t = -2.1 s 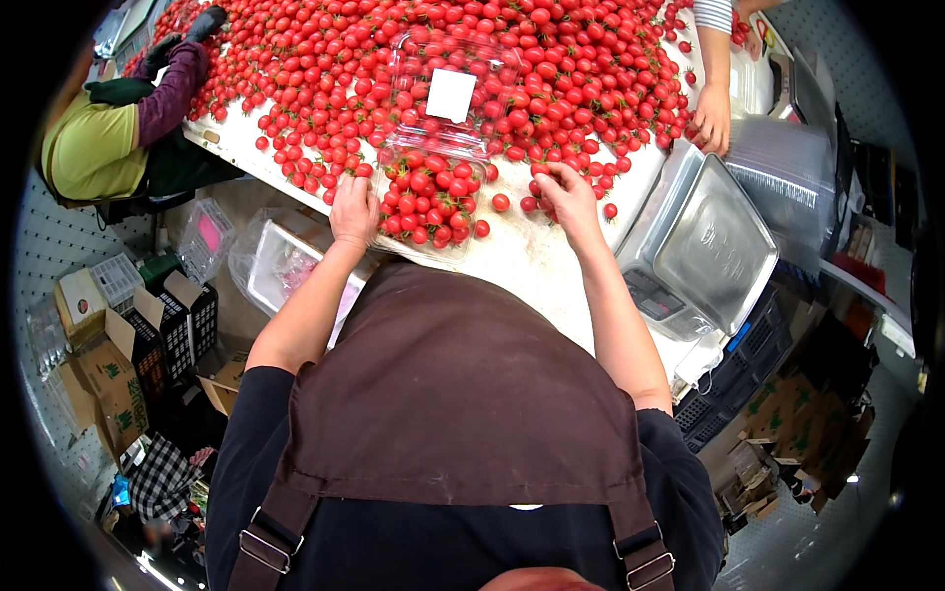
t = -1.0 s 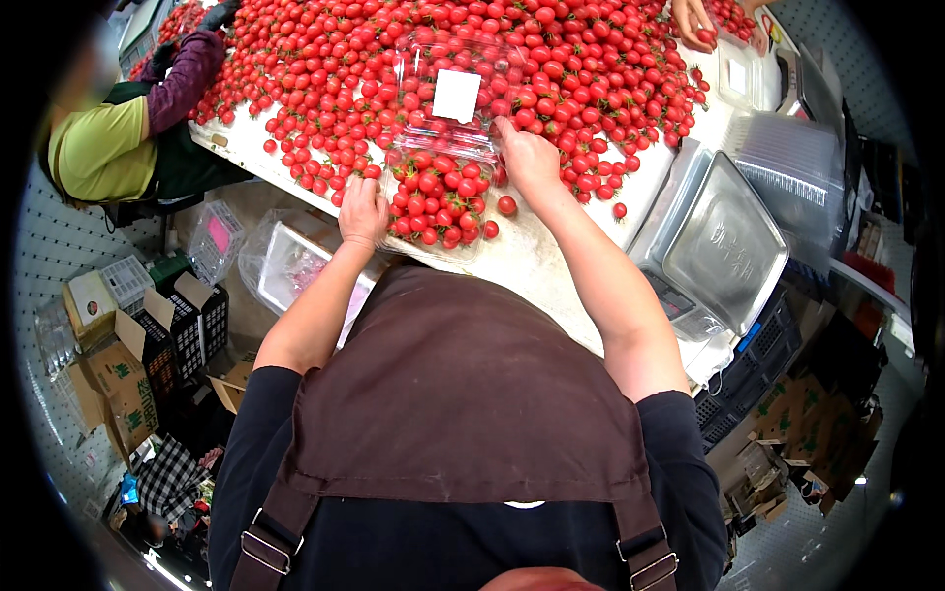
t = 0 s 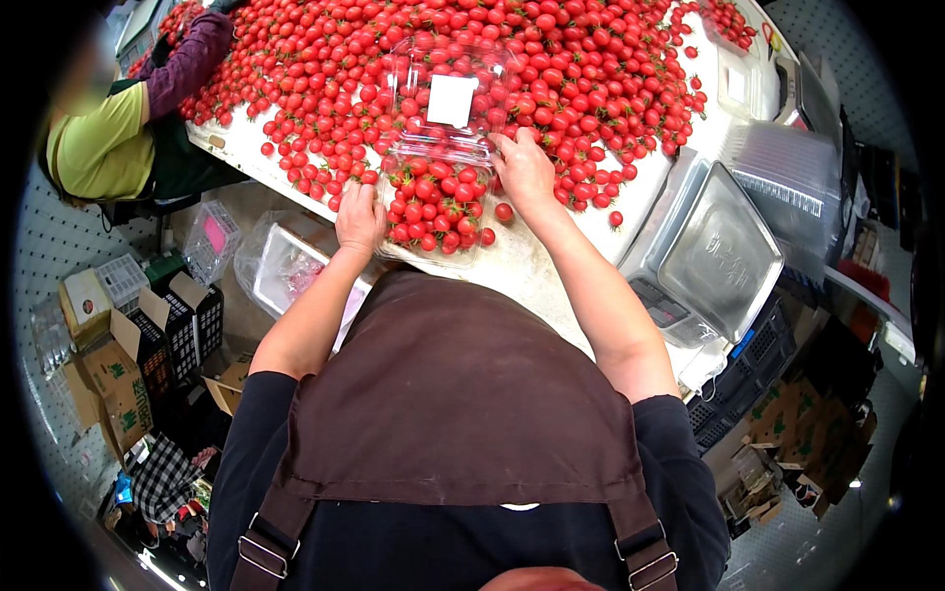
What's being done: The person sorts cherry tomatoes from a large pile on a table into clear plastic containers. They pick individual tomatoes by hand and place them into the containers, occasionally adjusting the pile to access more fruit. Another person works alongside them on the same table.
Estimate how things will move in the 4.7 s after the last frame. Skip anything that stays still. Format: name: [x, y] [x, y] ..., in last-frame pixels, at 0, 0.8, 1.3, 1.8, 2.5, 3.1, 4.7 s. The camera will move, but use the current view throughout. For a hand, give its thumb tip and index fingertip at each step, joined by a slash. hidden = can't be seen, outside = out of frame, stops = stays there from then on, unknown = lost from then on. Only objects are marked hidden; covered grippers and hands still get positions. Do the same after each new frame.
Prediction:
handful of red cherry tomatoes: hidden [508, 165] [528, 187] hidden hidden [572, 137] hidden
right hand: [493, 158]/[495, 142] [518, 165]/[520, 161] [527, 164]/[516, 156] [526, 153]/[527, 141] [554, 95]/[560, 96] [565, 97]/[560, 104] [577, 147]/[587, 146]

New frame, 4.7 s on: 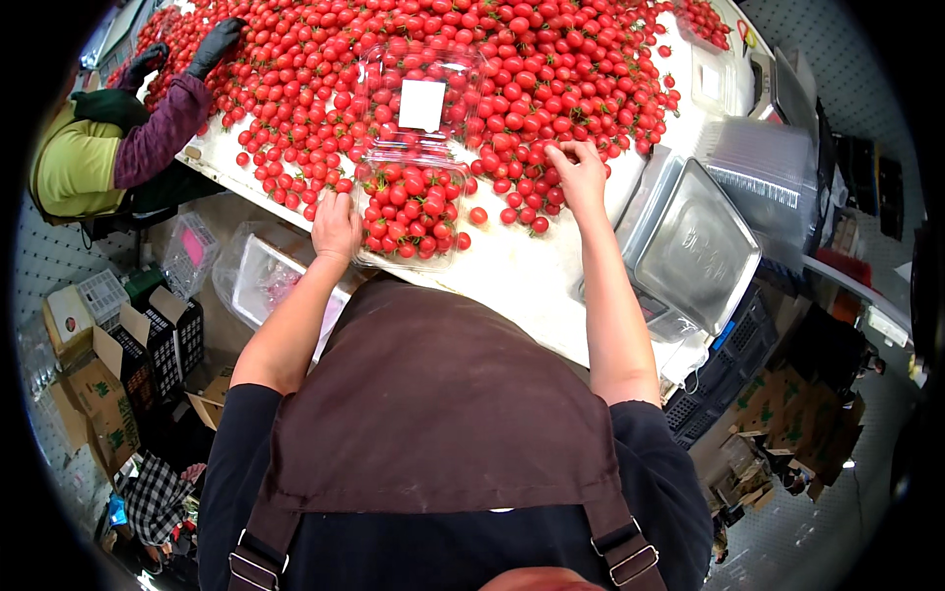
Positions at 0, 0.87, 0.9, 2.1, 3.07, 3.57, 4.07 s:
right hand: [552, 149]/[562, 148] [645, 117]/[626, 116] [637, 116]/[622, 119] [560, 122]/[576, 126] [558, 136]/[563, 130] [582, 140]/[590, 134] [603, 112]/[609, 97]

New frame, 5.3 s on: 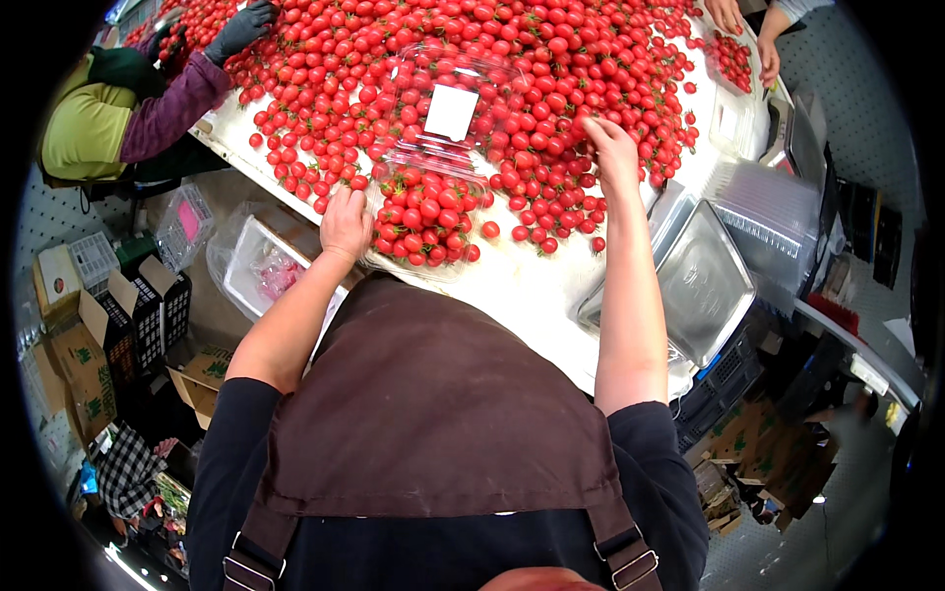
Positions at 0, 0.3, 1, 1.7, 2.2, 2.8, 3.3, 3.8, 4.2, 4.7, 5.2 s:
handful of red cherry tomatoes: [585, 136] [604, 174] [600, 184] [553, 192] [514, 200] [412, 188] [428, 203] [428, 203] [428, 203] [428, 203] hidden
left hand: [364, 212]/[360, 205] [364, 212]/[360, 205] [364, 211]/[360, 205] [365, 210]/[360, 204] [367, 209]/[363, 199] [367, 206]/[364, 195] [366, 204]/[363, 195] [368, 202]/[364, 193] [370, 199]/[367, 190] [350, 311]/[347, 298] [365, 398]/[365, 379]
right hand: [588, 122]/[588, 120] [605, 138]/[601, 138] [612, 161]/[602, 144] [574, 146]/[581, 132] [508, 165]/[496, 162] [411, 215]/[405, 186] [474, 165]/[453, 153] [517, 164]/[494, 152] [463, 341]/[462, 332] [433, 407]/[436, 402] [436, 421]/[445, 416]

